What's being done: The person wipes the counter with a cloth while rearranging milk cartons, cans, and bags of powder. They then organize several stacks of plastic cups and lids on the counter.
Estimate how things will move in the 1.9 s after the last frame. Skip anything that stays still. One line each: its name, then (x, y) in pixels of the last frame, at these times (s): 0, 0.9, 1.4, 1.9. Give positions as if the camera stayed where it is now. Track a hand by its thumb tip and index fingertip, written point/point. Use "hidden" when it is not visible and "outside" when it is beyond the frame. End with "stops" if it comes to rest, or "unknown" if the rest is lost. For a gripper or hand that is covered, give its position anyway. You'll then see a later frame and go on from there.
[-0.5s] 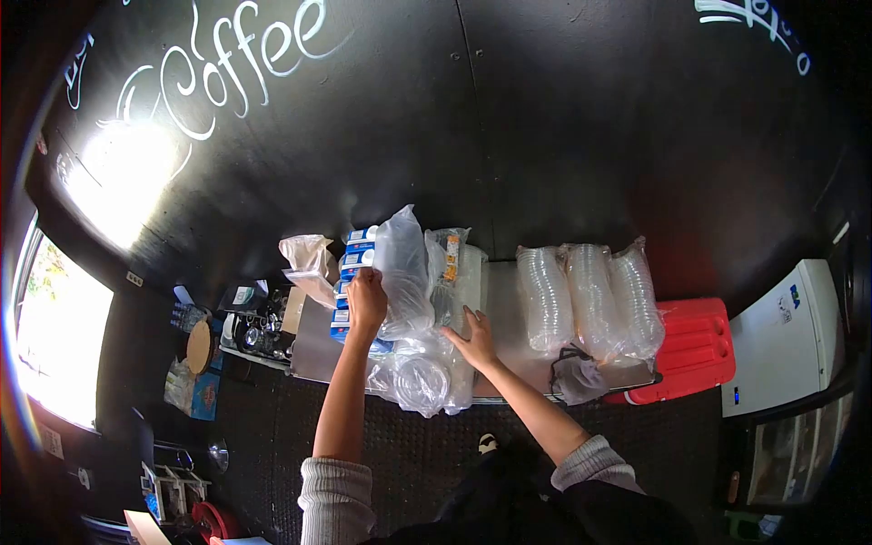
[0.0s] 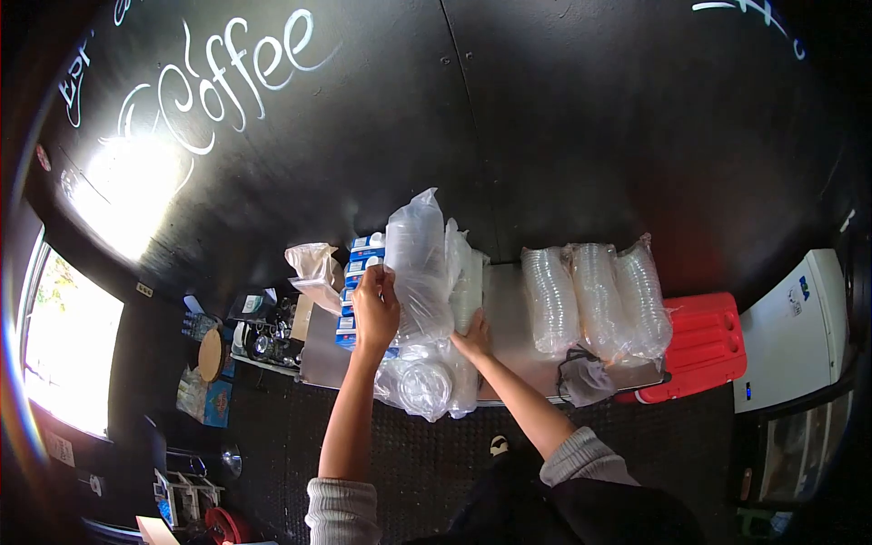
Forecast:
bluish plastic bag of stacked lids: (418, 271) (643, 291) stops
sleeve of clear plastic lids: (549, 301) (549, 301) (549, 296) (526, 311)
grey cloth: (585, 379) (585, 379) (570, 379) (563, 376)
left hand: (388, 273)/(386, 273) (637, 267)/(632, 265) (573, 297)/(535, 283) (536, 325)/(533, 323)
right hand: (441, 326)/(480, 309) (620, 374)/(621, 363) (605, 391)/(608, 377) (588, 395)/(582, 378)

